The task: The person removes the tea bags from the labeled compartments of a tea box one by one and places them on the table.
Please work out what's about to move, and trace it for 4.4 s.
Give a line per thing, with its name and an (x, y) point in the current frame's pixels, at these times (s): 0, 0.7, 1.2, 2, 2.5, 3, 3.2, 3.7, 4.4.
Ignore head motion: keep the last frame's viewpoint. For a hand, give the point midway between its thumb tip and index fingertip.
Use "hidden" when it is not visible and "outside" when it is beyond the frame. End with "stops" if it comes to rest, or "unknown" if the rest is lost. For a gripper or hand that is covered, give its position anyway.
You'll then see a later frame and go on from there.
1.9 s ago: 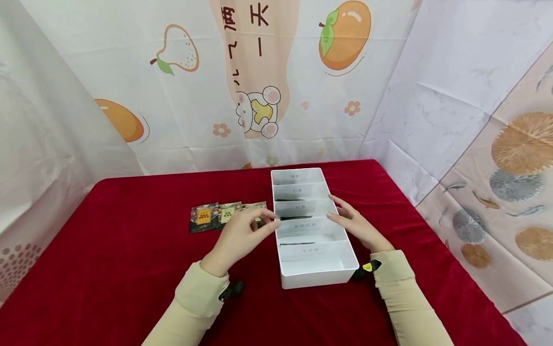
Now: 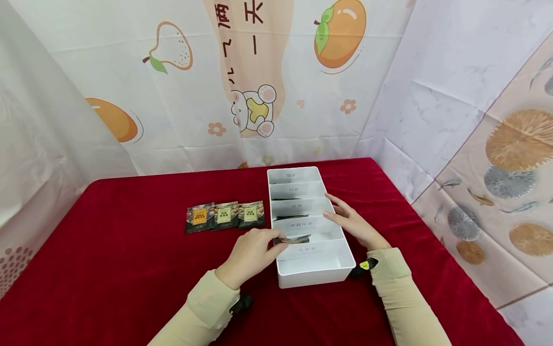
dark tea bag with orange label: (294, 239) (282, 221) (263, 209) (223, 194) (201, 198) (194, 199) (191, 200) (179, 207) (178, 214)
left hand: (287, 248) (272, 222) (249, 203) (206, 192) (187, 187) (178, 191) (173, 191) (163, 195) (162, 207)

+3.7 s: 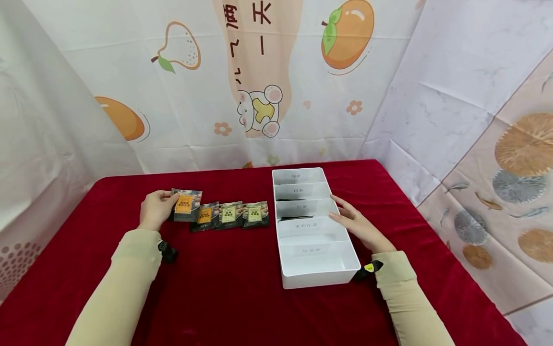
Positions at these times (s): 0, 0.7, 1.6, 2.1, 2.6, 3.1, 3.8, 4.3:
left hand: (169, 194) (167, 205) (170, 207) (185, 195) (213, 187) (237, 195) (261, 205) (276, 211)

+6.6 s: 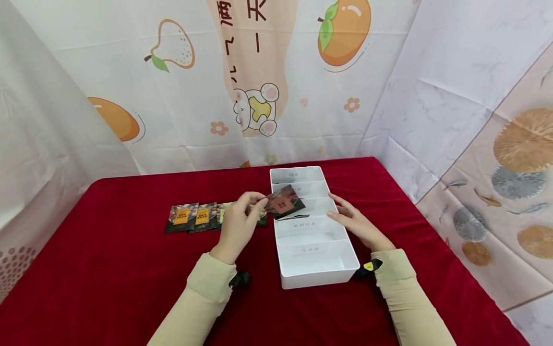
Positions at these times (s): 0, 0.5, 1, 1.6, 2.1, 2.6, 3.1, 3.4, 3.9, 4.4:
dark tea bag with pink label: (284, 203) (258, 205) (251, 220) (255, 235) (253, 237) (254, 238) (254, 243) stops
left hand: (263, 201) (241, 191) (238, 205) (240, 223) (241, 224) (243, 224) (242, 224) (259, 216) (283, 220) (283, 222)

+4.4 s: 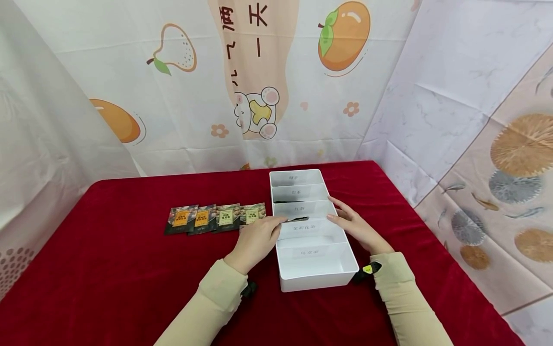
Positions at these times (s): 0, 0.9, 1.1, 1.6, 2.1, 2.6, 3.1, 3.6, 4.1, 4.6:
dark tea bag with pink label: (295, 219) (293, 217) (292, 214) (288, 204) (276, 205) (269, 211) (252, 218) (231, 230) (229, 240) (228, 241)
left hand: (283, 225) (282, 221) (278, 215) (268, 204) (258, 195) (253, 195) (240, 203) (220, 215) (220, 226) (219, 228)

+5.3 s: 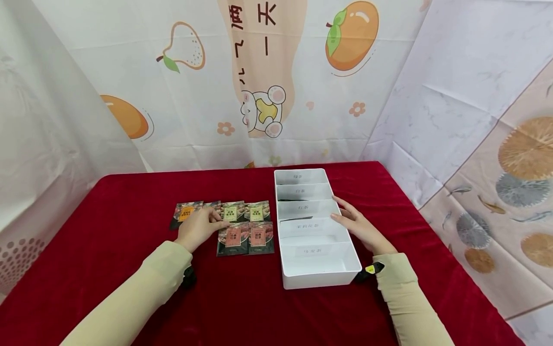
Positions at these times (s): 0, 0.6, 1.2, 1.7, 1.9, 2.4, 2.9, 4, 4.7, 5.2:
dark tea bag with pink label: (296, 218) (296, 218) (296, 218) (296, 218) (296, 218) (296, 218) (302, 220) (301, 213) (297, 208) (275, 213)
left hand: (220, 226) (232, 218) (262, 213) (287, 212) (292, 214) (296, 220) (294, 225) (293, 214) (285, 204) (265, 202)

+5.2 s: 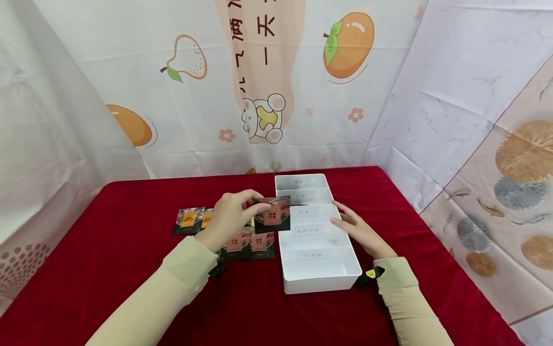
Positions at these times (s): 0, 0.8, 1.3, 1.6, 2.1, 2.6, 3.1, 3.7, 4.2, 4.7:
dark tea bag with pink label: (272, 215) (239, 224) (219, 236) (212, 240) (206, 243) stops
left hand: (265, 206) (231, 212) (212, 223) (206, 227) (200, 232) (201, 233) (199, 234) (196, 234) (203, 225) (217, 215)

